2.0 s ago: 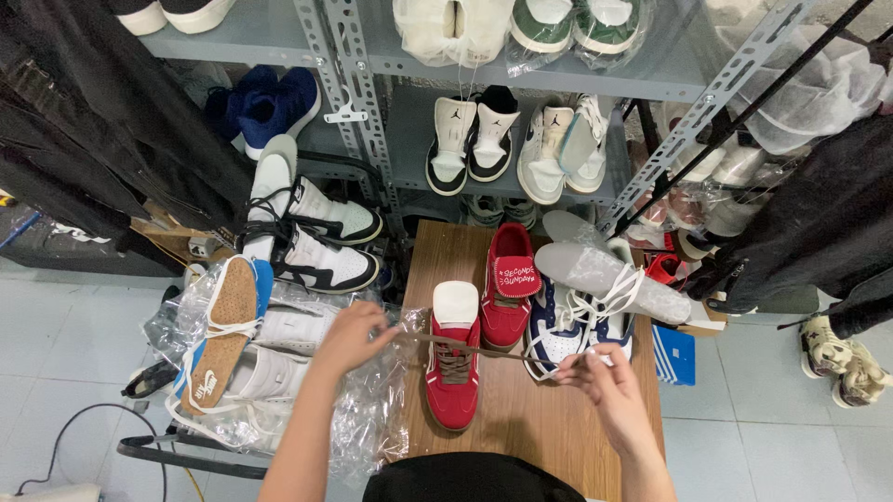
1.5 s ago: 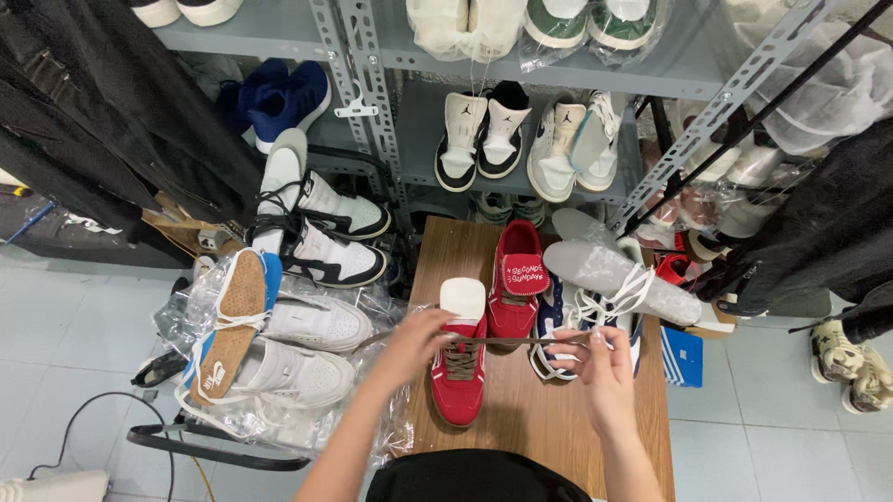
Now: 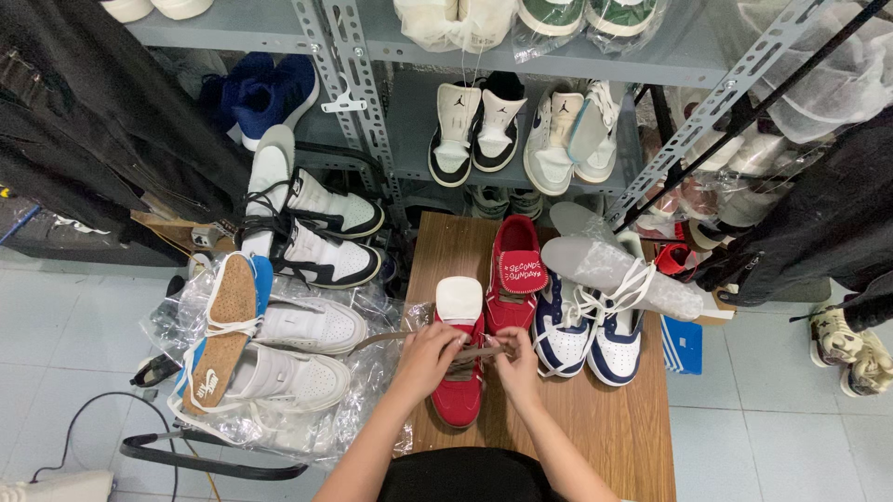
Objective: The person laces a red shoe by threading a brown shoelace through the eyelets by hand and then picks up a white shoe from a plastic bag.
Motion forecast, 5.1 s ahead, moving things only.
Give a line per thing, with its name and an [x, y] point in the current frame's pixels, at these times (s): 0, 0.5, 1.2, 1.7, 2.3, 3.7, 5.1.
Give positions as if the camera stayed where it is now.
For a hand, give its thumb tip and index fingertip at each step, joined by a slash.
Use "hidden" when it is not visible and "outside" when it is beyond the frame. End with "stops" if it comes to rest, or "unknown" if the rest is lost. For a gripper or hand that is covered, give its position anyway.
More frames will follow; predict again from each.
brown shoelace: [462, 357] [466, 359] [466, 360] [466, 361] [450, 344] [451, 351] [440, 343]
left hand: [459, 345]/[462, 337] [470, 338]/[472, 330] [470, 337]/[473, 334] [468, 335]/[466, 333] [384, 296]/[385, 295] [446, 358]/[445, 351] [399, 330]/[398, 314]
right hand: [493, 342]/[498, 335] [489, 341]/[490, 337] [484, 336]/[485, 323] [484, 334]/[477, 326] [489, 349]/[480, 331] [471, 366]/[471, 355] [443, 345]/[450, 336]

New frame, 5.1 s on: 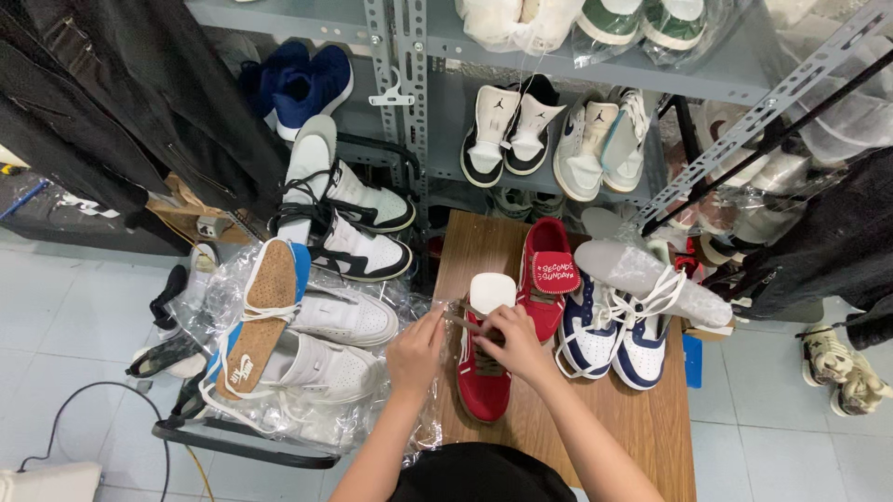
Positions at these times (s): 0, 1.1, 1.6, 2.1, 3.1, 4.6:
left hand: [439, 324]/[438, 309] [456, 330]/[454, 321] [463, 331]/[463, 326] [459, 330]/[462, 328] [465, 322]/[471, 316] [469, 324]/[474, 317]
right hand: [479, 342]/[485, 334] [462, 395]/[461, 368] [482, 334]/[477, 324] [479, 338]/[477, 329] [482, 333]/[482, 326] [490, 326]/[495, 324]

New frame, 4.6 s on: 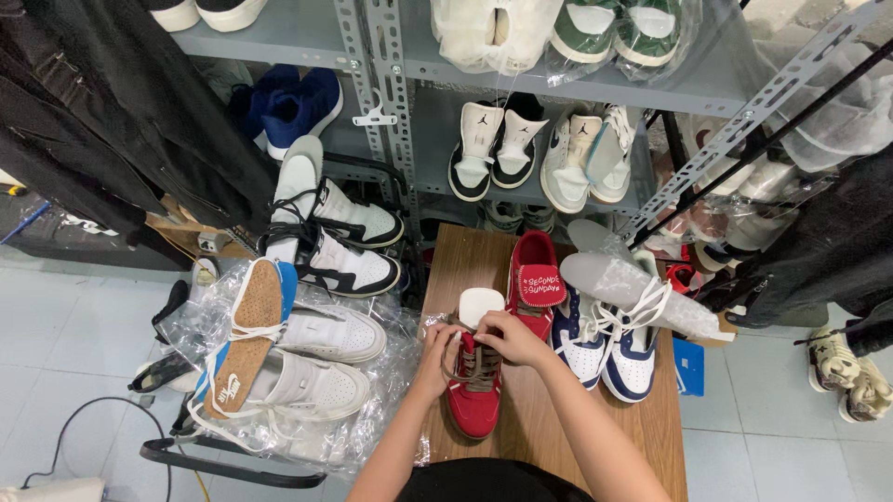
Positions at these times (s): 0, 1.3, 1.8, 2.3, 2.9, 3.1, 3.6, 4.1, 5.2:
red sneaker with fold-over tongue: [474, 370] [470, 371] [472, 371] [473, 370] [464, 385] [462, 390] [468, 389] [464, 398] [465, 402]
brown shoelace: [473, 363] [471, 355] [474, 362] [475, 373] [469, 385] [468, 387] [477, 353] hidden hidden
left hand: [456, 337]/[462, 330] [460, 333]/[452, 332] [451, 326]/[444, 324] [448, 321]/[444, 323] [461, 357]/[467, 354] [461, 365]/[471, 364] [487, 390]/[487, 363] [480, 402]/[480, 377] [479, 381]/[464, 368]
right hand: [478, 338]/[483, 336] [474, 327]/[486, 303] [515, 301]/[518, 296] [506, 358]/[505, 356] [495, 363]/[490, 364] [531, 314]/[507, 325] [500, 313]/[486, 318] [470, 372]/[462, 366] [483, 396]/[480, 373]

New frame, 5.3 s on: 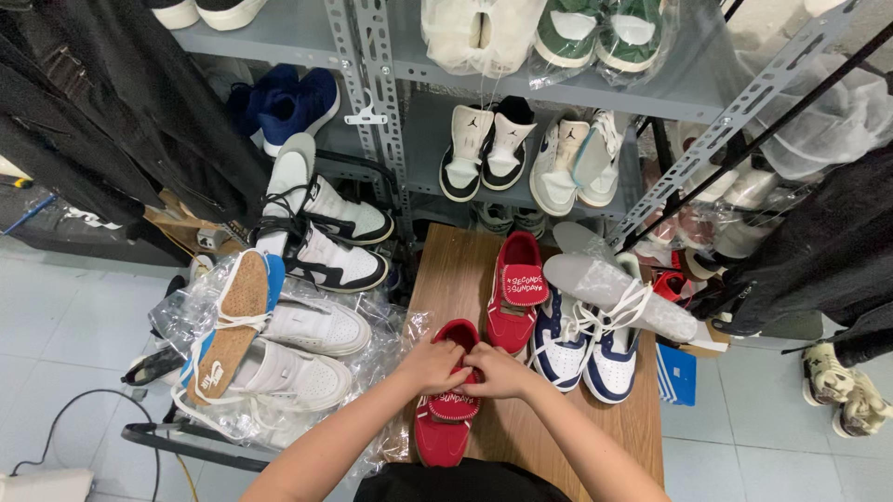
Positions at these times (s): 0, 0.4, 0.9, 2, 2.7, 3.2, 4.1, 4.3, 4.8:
red sneaker with fold-over tongue: [446, 395] [448, 395] [452, 395] [448, 350] [455, 357] [455, 360] [489, 378] stops
red sneaker with fold-over tongue: [515, 294] [515, 294] [515, 294] [506, 338] [506, 360] [502, 373] [485, 442] [477, 441] [473, 448]
left hand: [467, 373]/[456, 355] [464, 371]/[454, 382] [462, 378]/[456, 376] [461, 339]/[456, 333] [474, 387]/[424, 344] [469, 397]/[425, 345] [367, 372]/[365, 366] [361, 376]/[360, 369] [301, 378]/[292, 358]
right hand: [463, 395]/[469, 376] [460, 396]/[468, 374] [463, 379]/[470, 361] [505, 338]/[508, 315] [487, 374]/[467, 328] [480, 375]/[482, 353] [493, 417]/[498, 404] [491, 422]/[504, 398] [404, 406]/[410, 377]

